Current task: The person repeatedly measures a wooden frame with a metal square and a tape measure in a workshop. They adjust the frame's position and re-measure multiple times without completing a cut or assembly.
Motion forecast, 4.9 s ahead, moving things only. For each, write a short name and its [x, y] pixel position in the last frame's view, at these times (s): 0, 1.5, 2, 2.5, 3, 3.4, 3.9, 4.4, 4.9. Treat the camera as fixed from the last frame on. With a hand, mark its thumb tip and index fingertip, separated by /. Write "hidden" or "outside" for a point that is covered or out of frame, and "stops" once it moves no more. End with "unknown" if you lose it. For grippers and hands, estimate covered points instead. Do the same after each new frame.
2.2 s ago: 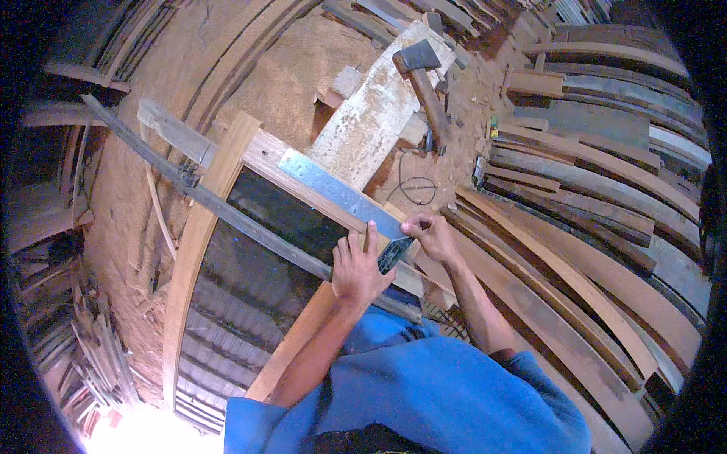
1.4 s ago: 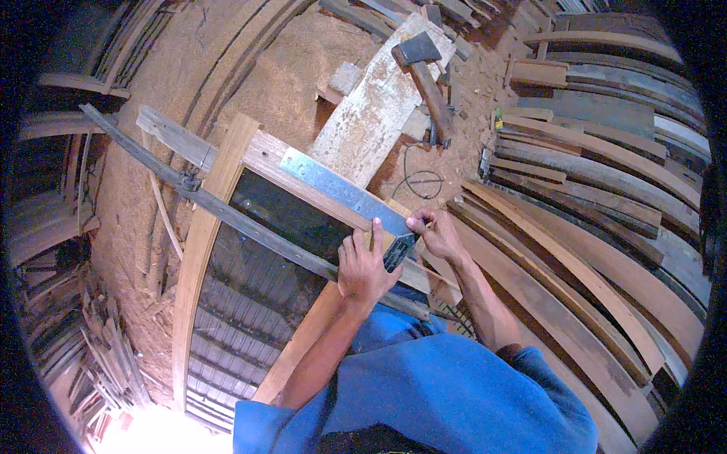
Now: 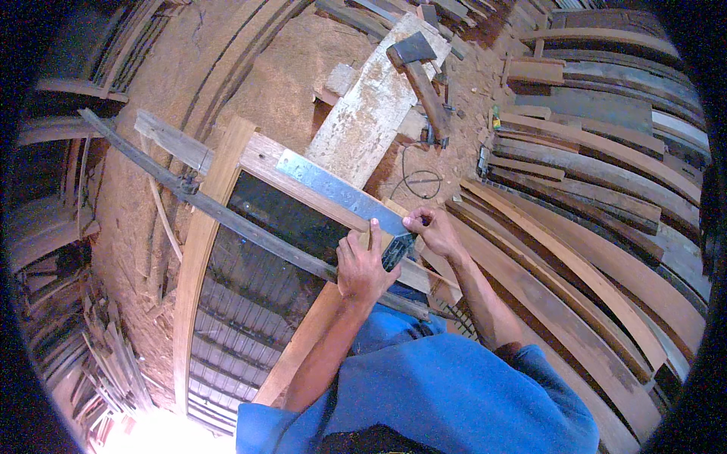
metal try square with dark handle: [354, 201] [383, 97] stops
axe with wooden handle: [420, 79] [422, 73] [418, 171] [400, 191] [404, 184] [400, 188] [404, 189] [401, 195] [423, 120]
left hand: [396, 263]/[375, 220] [369, 233]/[336, 189] [367, 232]/[338, 191] [366, 232]/[337, 188] [367, 231]/[337, 189] [366, 231]/[337, 190] [357, 226]/[336, 193] stops
right hand: [403, 222]/[409, 226] [421, 99]/[428, 83] [425, 207]/[427, 192] [409, 216]/[415, 198] [409, 206]/[413, 193] [408, 213]/[414, 202] [409, 212]/[413, 195] [413, 218]/[418, 202] [420, 148]/[424, 137]

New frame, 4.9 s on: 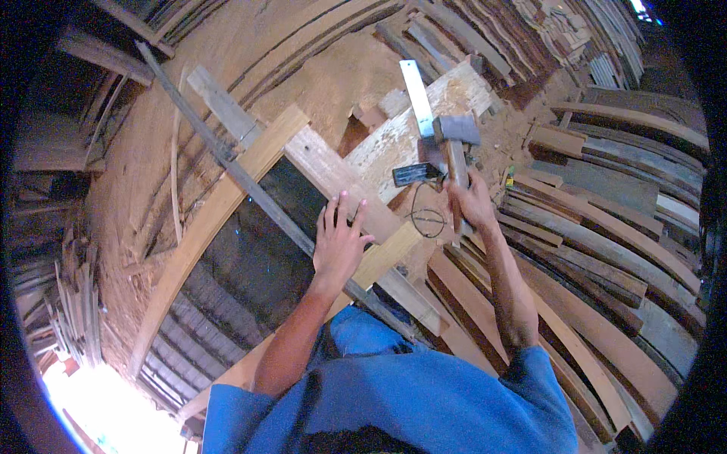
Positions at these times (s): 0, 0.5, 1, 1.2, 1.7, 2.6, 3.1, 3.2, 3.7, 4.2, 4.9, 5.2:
axe with wooden handle: [457, 159] [460, 121] [460, 123] [460, 123] [460, 123] [460, 123] [460, 123] [460, 123] [460, 123] [460, 123] [454, 112] [371, 114]
clamped wooden frame with glass pane: [233, 276] [233, 276] [233, 276] [212, 300] [215, 298] [216, 296] [224, 303] [229, 300] [228, 298] [223, 301] hidden hidden
left hand: [372, 238]/[363, 202] [376, 238]/[364, 203] [311, 129]/[295, 111] [317, 108]/[299, 96] [315, 113]/[298, 105] [315, 112]/[299, 106] [236, 261]/[215, 251] [241, 313]/[222, 308] [259, 338]/[238, 335] [257, 336]/[236, 334] unknown
right hand: [445, 183]/[450, 175] [453, 137]/[468, 128] [422, 225]/[425, 221] [425, 222]/[417, 221] [427, 222]/[416, 226] [428, 220]/[417, 223] [431, 217]/[423, 220] [432, 216]/[422, 218] [434, 207]/[427, 208] [465, 137]/[482, 133] [446, 156]/[449, 145] [374, 135]/[382, 138]

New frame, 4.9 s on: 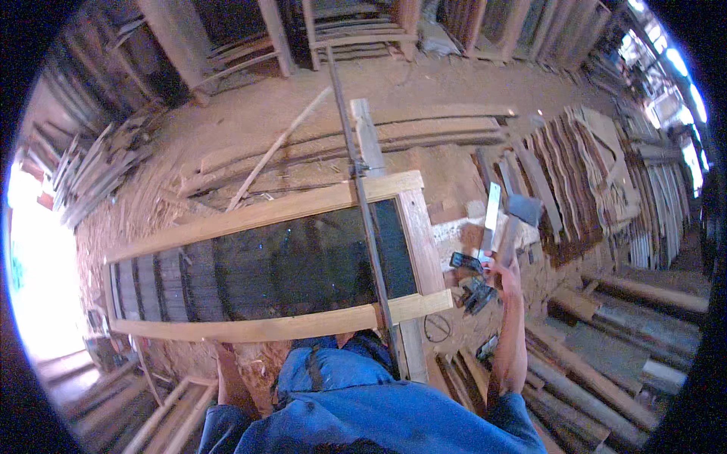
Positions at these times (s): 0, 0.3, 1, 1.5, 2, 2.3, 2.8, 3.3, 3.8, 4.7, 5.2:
axe with wooden handle: [512, 229] [463, 205] [479, 187] [459, 187] [448, 195] [479, 186] [488, 203] [517, 231] stops
right hand: [494, 258]/[499, 252] [458, 220]/[460, 225] [472, 199]/[473, 207] [460, 203]/[462, 209] [451, 214]/[455, 218] [462, 199]/[464, 206] [481, 227]/[483, 231] [506, 245]/[517, 251] [499, 275]/[512, 279] [449, 300]/[435, 304] [481, 286]/[471, 292]

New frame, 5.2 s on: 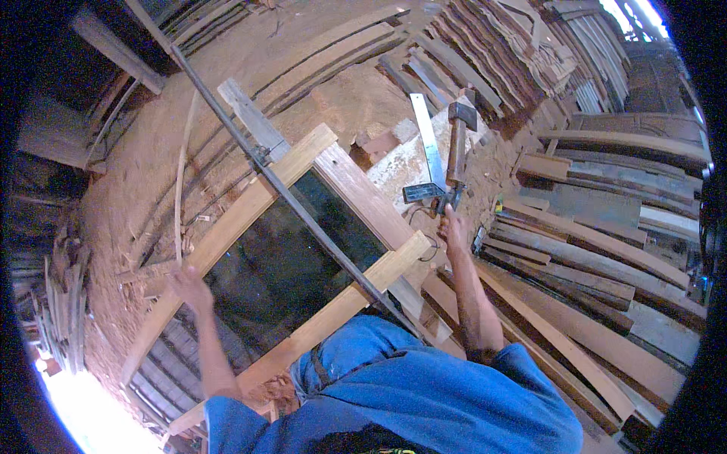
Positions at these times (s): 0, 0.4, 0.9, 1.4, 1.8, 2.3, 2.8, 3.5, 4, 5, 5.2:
metal try square with dark handle: [433, 157] [431, 156] [445, 198] [344, 146] [334, 158] stops
left hand: [196, 269]/[178, 263] [325, 306]/[305, 285] [400, 233]/[411, 208] [297, 118]/[296, 118] [288, 137]/[287, 135] [288, 144]/[287, 133] [285, 144]/[284, 133] [287, 143]/[286, 132] [287, 142]/[287, 129] stops
right hand: [447, 204]/[440, 213] [436, 178]/[430, 185] [432, 218]/[428, 224] [387, 207]/[394, 195] [383, 218]/[386, 205] [385, 222]/[390, 212] stops

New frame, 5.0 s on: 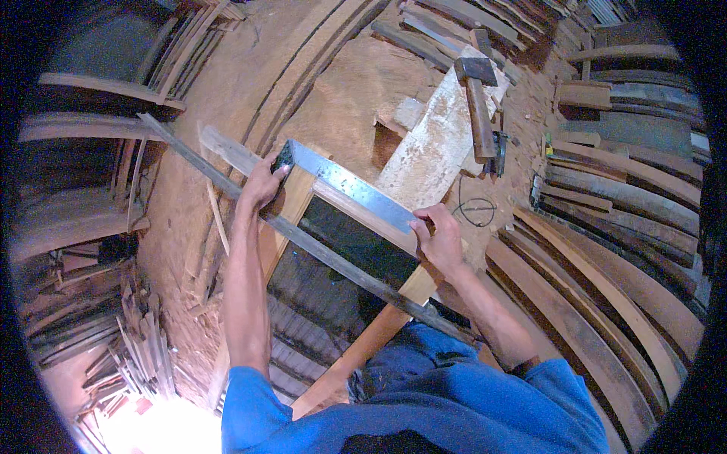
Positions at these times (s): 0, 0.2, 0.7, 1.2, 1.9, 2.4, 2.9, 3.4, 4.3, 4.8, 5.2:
metal try square with dark handle: [337, 178] [338, 179] [335, 178] [333, 179] [338, 175] [337, 172] [330, 152] [432, 239] [418, 228] stops
left hand: [288, 169]/[283, 152] [290, 168]/[285, 151] [284, 167]/[279, 152] [280, 167]/[275, 152] [284, 163]/[280, 151] [287, 160]/[284, 148] [326, 202]/[310, 190] [464, 297]/[450, 279] [445, 288]/[434, 249] stops
right hand: [415, 221]/[419, 215] [415, 222]/[420, 216] [412, 222]/[417, 215] [410, 223]/[415, 216] [409, 217]/[416, 211] [413, 215]/[419, 207] [483, 238]/[476, 245] [459, 265]/[451, 262] [447, 253]/[452, 252] stops

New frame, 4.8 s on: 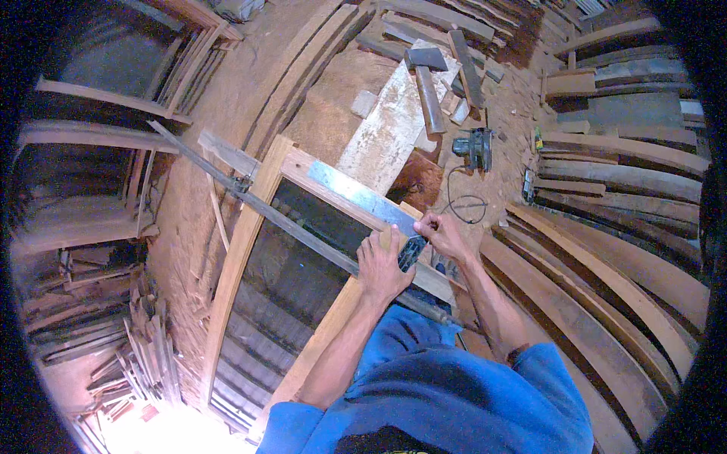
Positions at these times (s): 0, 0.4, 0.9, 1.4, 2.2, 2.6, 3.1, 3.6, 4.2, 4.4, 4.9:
metal try square with dark handle: [375, 204] [375, 204] [375, 204] [374, 205] [375, 206] [377, 204] [382, 204] [382, 199] [399, 180] [404, 145] [397, 123]
left hand: [412, 264]/[394, 225] [412, 266]/[394, 227] [413, 265]/[394, 227] [413, 264]/[395, 226] [414, 263]/[395, 227] [415, 263]/[395, 227] [416, 263]/[389, 236] [417, 262]/[395, 236] [426, 260]/[406, 236] [403, 233]/[377, 208] [313, 166]/[289, 149]
right hand: [414, 227]/[420, 232] [415, 226]/[419, 230] [416, 225]/[421, 229] [416, 224]/[422, 230] [415, 223]/[424, 232] [415, 221]/[422, 229] [418, 219]/[422, 227] [424, 216]/[426, 227] [438, 205]/[435, 215] [435, 168]/[433, 178] [416, 141]/[426, 144]

